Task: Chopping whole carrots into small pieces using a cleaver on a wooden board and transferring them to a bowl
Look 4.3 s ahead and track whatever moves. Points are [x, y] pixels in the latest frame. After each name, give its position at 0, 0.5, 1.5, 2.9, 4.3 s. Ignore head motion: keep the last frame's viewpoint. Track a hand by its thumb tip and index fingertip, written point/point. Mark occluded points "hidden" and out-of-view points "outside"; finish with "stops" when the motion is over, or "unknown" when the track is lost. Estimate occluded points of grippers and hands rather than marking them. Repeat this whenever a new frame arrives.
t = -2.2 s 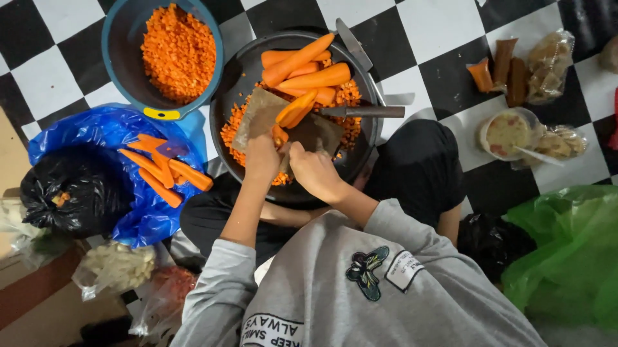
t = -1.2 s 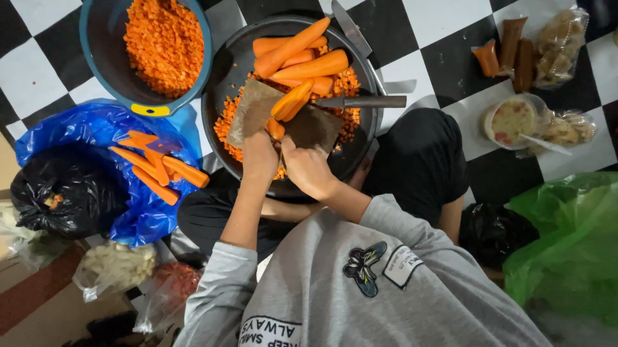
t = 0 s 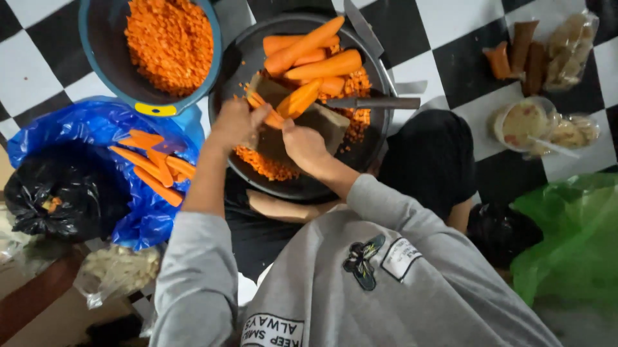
peeled carrot cut lengthwise: [265, 109] [265, 108] [276, 132] [278, 131] [278, 120]
left hand: [275, 110]/[250, 127] [275, 116]/[254, 118] [277, 146]/[269, 131] [278, 139]/[268, 128] [279, 127]/[272, 138]
right hand: [288, 131]/[292, 125] [289, 131]/[291, 124] [296, 152]/[297, 145] [287, 150]/[295, 153] [289, 145]/[295, 143]

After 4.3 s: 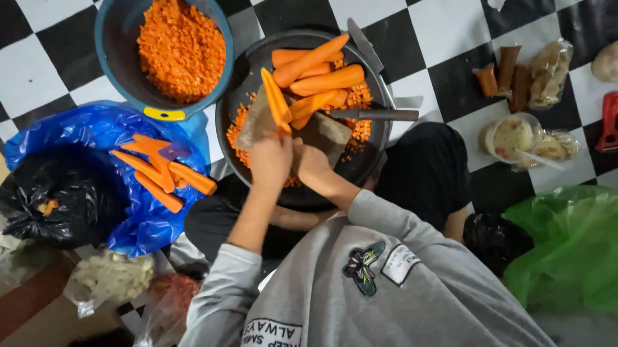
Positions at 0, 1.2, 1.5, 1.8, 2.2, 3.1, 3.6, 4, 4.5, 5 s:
small dark knife: hidden hidden hidden hidden [291, 149] [327, 151] [338, 153] [332, 151] [327, 152] [325, 161]
peeled carrot cut lengthwise: [283, 127] [278, 147] [281, 148] [282, 147] [282, 146] [258, 97] [256, 100] [203, 136] [156, 155] [154, 172]
left hand: [283, 134]/[276, 145] [267, 136]/[266, 141] [269, 139]/[268, 143] [275, 137]/[269, 137] [271, 137]/[269, 137] [310, 133]/[271, 92] [270, 117]/[269, 112] [218, 157]/[208, 145] [173, 177]/[156, 162] [303, 96]/[306, 85]
right hand: [292, 152]/[297, 151] [294, 166]/[297, 166] [292, 169]/[295, 174] [292, 167]/[295, 166] [295, 164]/[298, 160] [333, 172]/[333, 168] [336, 169]/[344, 164] [332, 166]/[342, 167] [328, 168]/[338, 165] [329, 171]/[335, 169]

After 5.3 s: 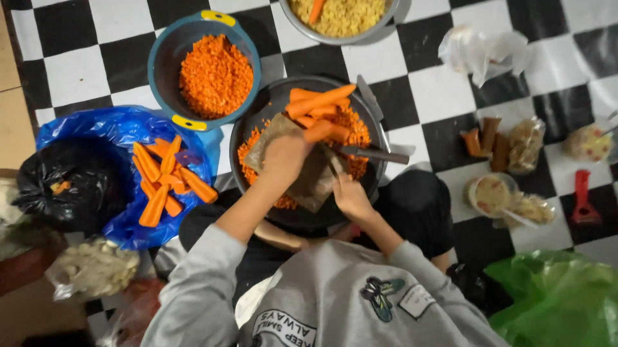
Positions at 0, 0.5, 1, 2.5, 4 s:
small dark knife: [332, 167] [305, 166] [303, 169] hidden hidden
thick peeled carrot: [317, 132] [300, 160] [302, 159] [298, 160] [302, 157]
left hand: [303, 146]/[296, 146] [290, 173]/[282, 180] [296, 170]/[288, 175] [291, 168]/[283, 173] [292, 153]/[287, 156]
right hand: [335, 184]/[340, 184] [309, 188]/[313, 188] [305, 189]/[308, 188] [301, 184]/[302, 185] [308, 175]/[311, 171]

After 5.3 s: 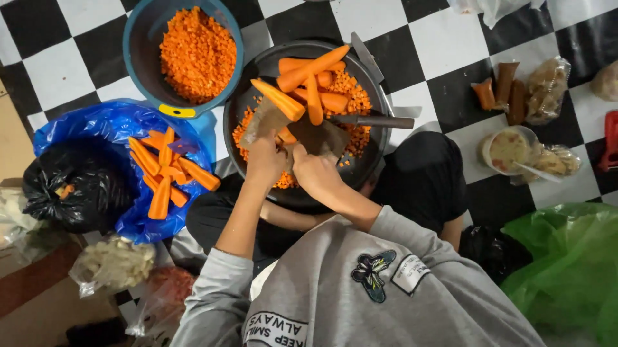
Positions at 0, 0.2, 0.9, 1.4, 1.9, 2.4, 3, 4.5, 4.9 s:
thick peeled carrot: [286, 135] [284, 137] [286, 133] [287, 134] [282, 131] [282, 118] [288, 116] [286, 163] [288, 163]
left hand: [280, 150]/[273, 129] [290, 146]/[279, 132] [280, 150]/[262, 124] [291, 147]/[269, 126] [281, 135]/[275, 146] [293, 126]/[282, 133] [294, 118]/[284, 118] [267, 159]/[292, 166] [272, 157]/[284, 153]
right hand: [300, 162]/[302, 160] [295, 165]/[299, 162] [295, 162]/[297, 159] [296, 155]/[298, 155] [294, 155]/[299, 161] [306, 147]/[310, 146] [305, 143]/[307, 142] [297, 193]/[300, 194] [297, 186]/[301, 185]

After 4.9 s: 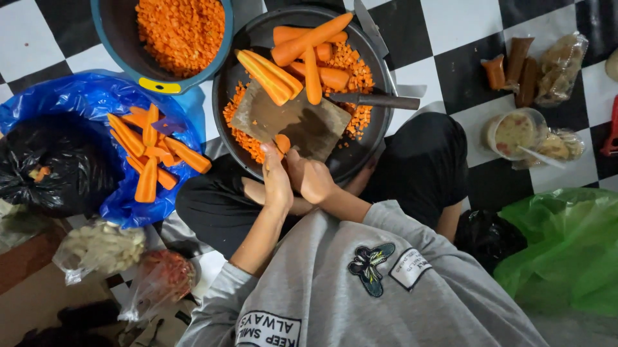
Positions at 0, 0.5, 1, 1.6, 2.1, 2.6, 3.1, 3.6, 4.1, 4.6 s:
small dark knife: [281, 151] [286, 150] [288, 143] [303, 148] [315, 152] hidden hidden hidden [334, 133] [315, 112]
thick peeled carrot: [281, 145] [280, 148] [283, 145] [274, 127] [291, 109] [241, 66] [183, 104] [131, 160] [138, 160] [138, 160]
long tapered peeled carrot: [310, 40] [310, 40] [310, 40] [310, 40] [310, 40] [310, 40] [310, 40] [310, 40] [309, 50] [272, 120]
left hand: [264, 138]/[276, 134] [259, 144]/[274, 134] [264, 135]/[276, 134] [263, 93]/[274, 99] [296, 122]/[284, 114] [276, 69]/[239, 65] [209, 128]/[203, 94] [164, 127]/[158, 129] [310, 48]/[310, 42] [276, 128]/[266, 113]
right hand: [290, 169]/[294, 168] [292, 163]/[297, 162] [298, 153]/[297, 150] [300, 144]/[301, 146] [320, 165]/[322, 164] [301, 101]/[315, 86] [349, 71]/[353, 58] [351, 77]/[362, 68] [334, 146]/[343, 147] [300, 127]/[307, 132]

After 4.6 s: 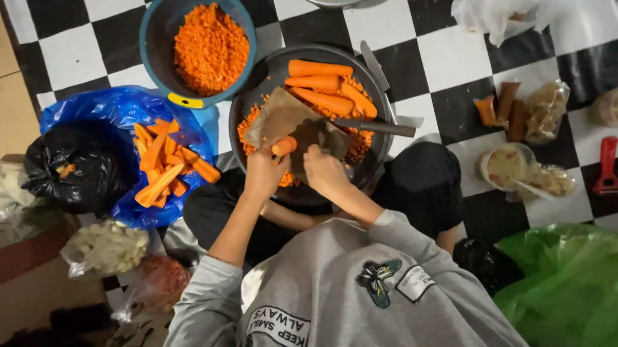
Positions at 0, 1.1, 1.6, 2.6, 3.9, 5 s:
small dark knife: [322, 141] [292, 158] hidden hidden [276, 155] [289, 157]
long tapered peeled carrot: [283, 147] [284, 156] [285, 157] [271, 152] [284, 149] [285, 150]
left hand: [286, 155]/[277, 141] [284, 169]/[278, 170] [287, 170]/[278, 158] [281, 162]/[268, 149] [288, 159]/[277, 170] [287, 158]/[277, 169]
right hand: [307, 154]/[313, 159] [297, 175]/[299, 174] [303, 167]/[305, 167] [297, 156]/[303, 162] [295, 170]/[301, 172] [297, 172]/[298, 166]

